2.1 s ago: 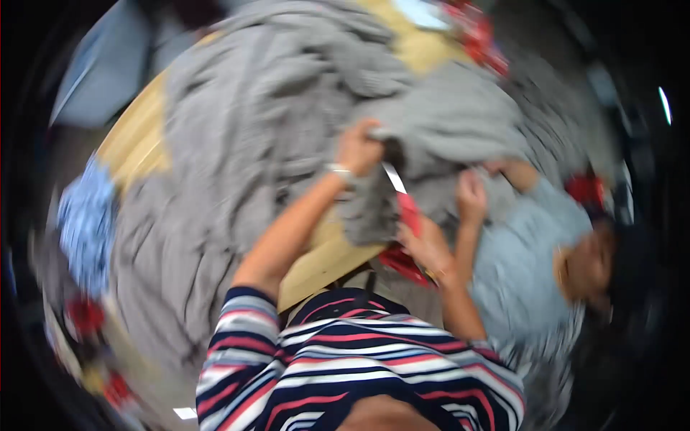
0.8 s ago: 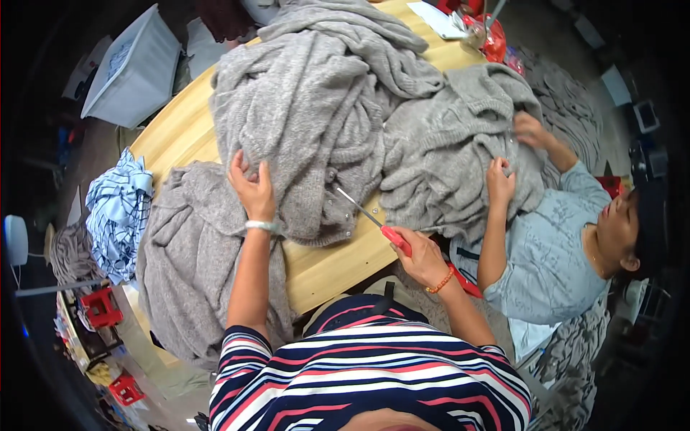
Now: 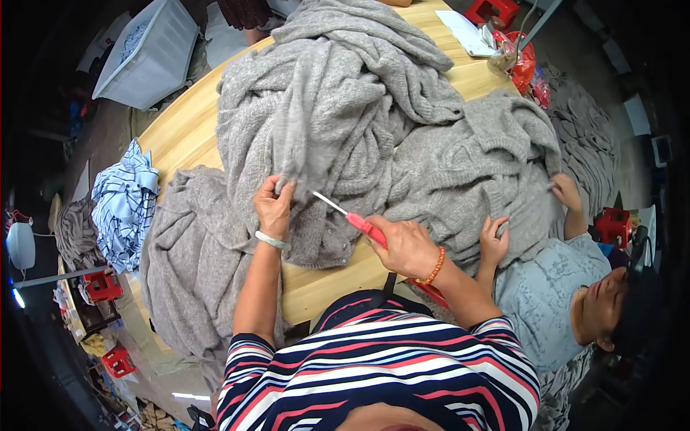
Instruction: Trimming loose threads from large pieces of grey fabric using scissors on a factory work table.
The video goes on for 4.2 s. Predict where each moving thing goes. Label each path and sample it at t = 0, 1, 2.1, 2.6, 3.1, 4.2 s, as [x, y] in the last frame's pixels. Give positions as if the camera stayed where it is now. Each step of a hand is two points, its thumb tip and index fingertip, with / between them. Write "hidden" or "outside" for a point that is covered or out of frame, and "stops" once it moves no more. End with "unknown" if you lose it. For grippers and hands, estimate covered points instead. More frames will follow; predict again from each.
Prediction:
red-handled scissors: [351, 218] [375, 188] [391, 191] [389, 212] [374, 229] [327, 224]
grey knit sweater: [302, 124] [309, 108] [262, 143] [296, 135] [295, 122] [290, 124]
left hand: [293, 181]/[289, 178] [326, 142]/[326, 138] [163, 109]/[181, 90] [343, 239]/[321, 215] [268, 200]/[270, 185] [211, 158]/[230, 137]
right hand: [374, 238]/[373, 223] [389, 213]/[396, 199] [397, 222]/[400, 212] [397, 239]/[398, 225] [384, 251]/[386, 237] [352, 251]/[355, 238]

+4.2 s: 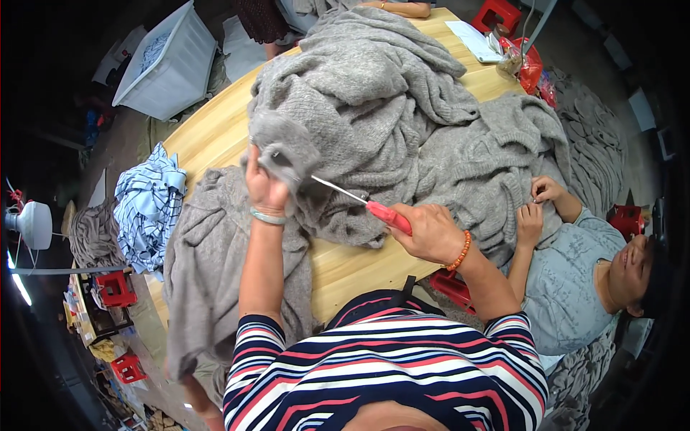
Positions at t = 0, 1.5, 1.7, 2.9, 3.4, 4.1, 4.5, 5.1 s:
red-handled scissors: [369, 205] [403, 202] [409, 200] [353, 267] hidden hidden [473, 249] [466, 229]
grey knit sweater: [329, 119] [328, 104] [336, 102] [257, 133] [223, 271] [550, 95] [511, 139] [511, 139]
grey knit sweater: [410, 59] [410, 59] [410, 59] [410, 59] [410, 59] [410, 59] [410, 59] [433, 59]
left hand: [253, 147]/[272, 130] [260, 78]/[258, 80] [286, 76]/[279, 75] [140, 193]/[110, 124] unknown
right hand: [392, 229]/[394, 218] [416, 224]/[418, 215] [420, 221]/[423, 213] [365, 279]/[362, 267] [284, 282]/[267, 255] [525, 163]/[523, 164] [470, 268]/[479, 252] [467, 246]/[471, 229]

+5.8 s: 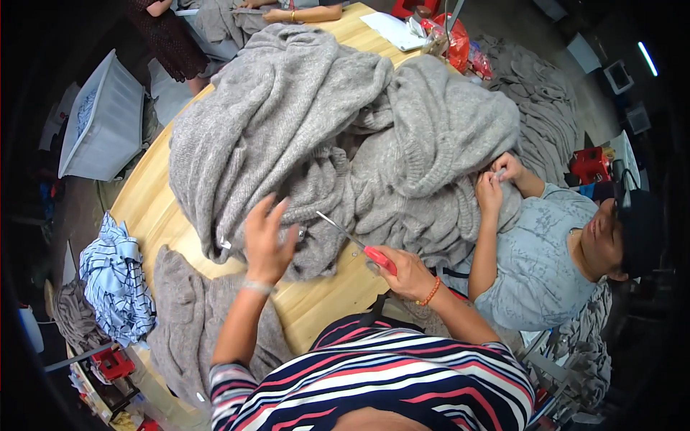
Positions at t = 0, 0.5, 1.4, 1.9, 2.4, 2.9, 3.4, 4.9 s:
red-handled scissors: [365, 249] [408, 247] [359, 208] [366, 232] [368, 226] [364, 204] [362, 241] [350, 251]
grey knit sweater: [270, 119] [298, 102] [265, 115] [266, 127] [271, 115] [270, 115] [269, 131] [269, 131]
left hand: [285, 225]/[274, 200] [231, 82]/[224, 91] [285, 176]/[290, 169] [291, 250]/[295, 234] [299, 167]/[299, 141] [309, 187]/[316, 162] [307, 221]/[311, 195] [241, 238]/[225, 226]
right hand: [380, 267]/[375, 248] [408, 265]/[406, 246] [376, 229]/[375, 215] [383, 253]/[381, 239] [383, 246]/[382, 232] [380, 228]/[381, 216] [378, 261]/[377, 248] [370, 269]/[361, 251]

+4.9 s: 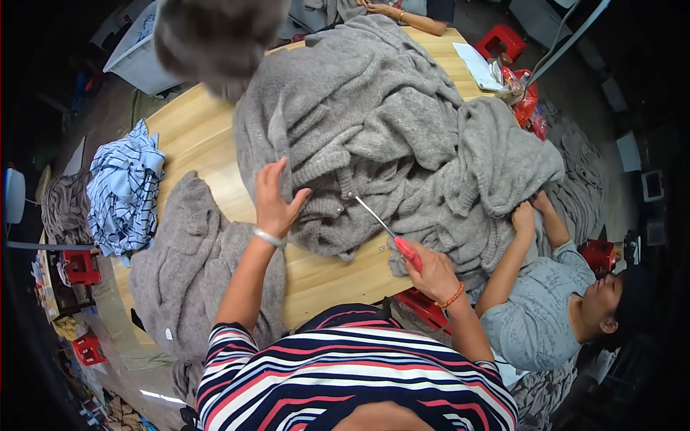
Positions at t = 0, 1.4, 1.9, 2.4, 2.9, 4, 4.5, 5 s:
red-handled scissors: [396, 239] [364, 269] [371, 241] [357, 242] [370, 217] [392, 225] [272, 261] hidden
grey knit sweater: [334, 108] [320, 126] [323, 116] [322, 119] [329, 113] [321, 100] [223, 148] [257, 98]
left hand: [298, 188]/[290, 169] [293, 202]/[296, 192] [304, 185]/[301, 152] [288, 172]/[294, 167] [311, 134]/[306, 128] [210, 89]/[218, 69] unknown
right hand: [408, 262]/[405, 242] [386, 280]/[385, 269] [388, 261]/[385, 248] [379, 261]/[377, 248] [386, 242]/[386, 226] [403, 247]/[406, 237] [294, 273]/[288, 263] [368, 194]/[354, 172]

